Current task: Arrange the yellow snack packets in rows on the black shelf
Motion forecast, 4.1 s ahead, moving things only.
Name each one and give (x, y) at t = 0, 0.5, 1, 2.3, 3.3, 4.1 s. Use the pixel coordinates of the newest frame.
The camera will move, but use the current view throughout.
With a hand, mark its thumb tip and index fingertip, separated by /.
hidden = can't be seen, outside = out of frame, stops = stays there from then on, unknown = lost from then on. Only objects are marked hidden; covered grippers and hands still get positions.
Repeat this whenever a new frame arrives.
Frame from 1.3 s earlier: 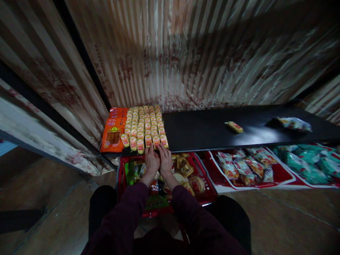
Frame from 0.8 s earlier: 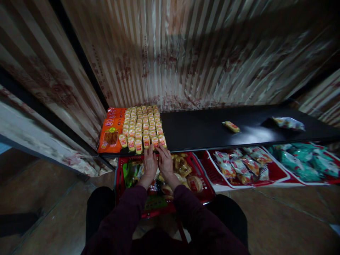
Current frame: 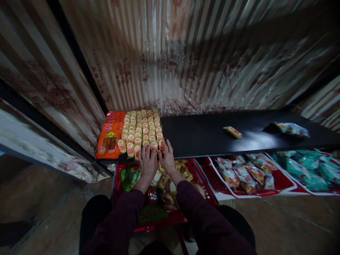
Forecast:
left hand: (155, 157)/(155, 148) (155, 157)/(155, 148) (155, 158)/(153, 146) (154, 157)/(152, 144) (150, 150)/(146, 139) (150, 150)/(147, 140)
right hand: (161, 151)/(162, 141) (161, 147)/(165, 138) (155, 142)/(161, 134) (154, 142)/(160, 133) (154, 142)/(158, 134) (156, 136)/(165, 129)

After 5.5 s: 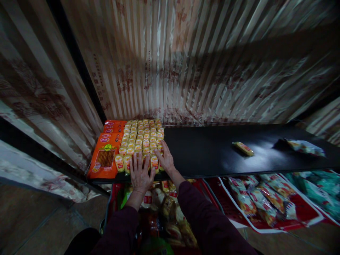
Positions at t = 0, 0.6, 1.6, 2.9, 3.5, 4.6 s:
left hand: (152, 168)/(149, 155) (152, 169)/(149, 157) (147, 172)/(143, 159) (129, 162)/(126, 151) (141, 128)/(139, 122) (152, 129)/(149, 124)
right hand: (157, 150)/(161, 141) (160, 151)/(166, 142) (167, 154)/(169, 146) (174, 149)/(174, 144) (164, 127)/(165, 125) (161, 126)/(160, 123)

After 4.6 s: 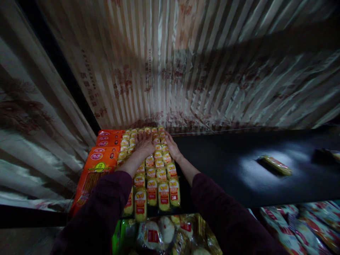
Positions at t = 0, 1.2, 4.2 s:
left hand: (155, 140)/(151, 134) outside outside
right hand: (166, 136)/(164, 132) outside outside

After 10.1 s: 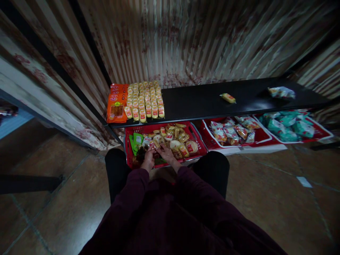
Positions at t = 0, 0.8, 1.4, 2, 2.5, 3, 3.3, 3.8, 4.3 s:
yellow snack packet with red label: (157, 145) (158, 145) (153, 139) (132, 121) (130, 116) (130, 115) (130, 115) stops
left hand: (156, 151)/(154, 145) (158, 150)/(157, 145) (152, 144)/(150, 138) (131, 126)/(130, 120) (129, 120)/(126, 116) (129, 119)/(125, 114) (130, 118)/(127, 113) (131, 118)/(130, 114) (132, 116)/(132, 112)
right hand: (157, 149)/(157, 146) (160, 148)/(159, 145) (155, 144)/(154, 140) (137, 128)/(135, 123) (136, 126)/(132, 119) (136, 126)/(131, 119) (140, 125)/(135, 119) (142, 122)/(140, 116) (141, 120)/(139, 115)

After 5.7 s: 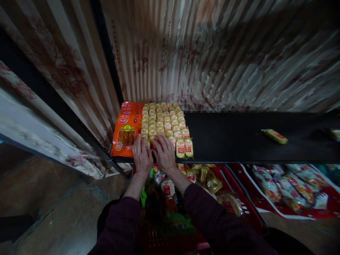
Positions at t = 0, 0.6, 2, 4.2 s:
left hand: (148, 148)/(146, 137) (150, 149)/(146, 137) (149, 151)/(144, 140) (179, 203)/(179, 194)
right hand: (154, 149)/(152, 141) (156, 148)/(152, 138) (164, 179)/(156, 171) (180, 190)/(177, 183)

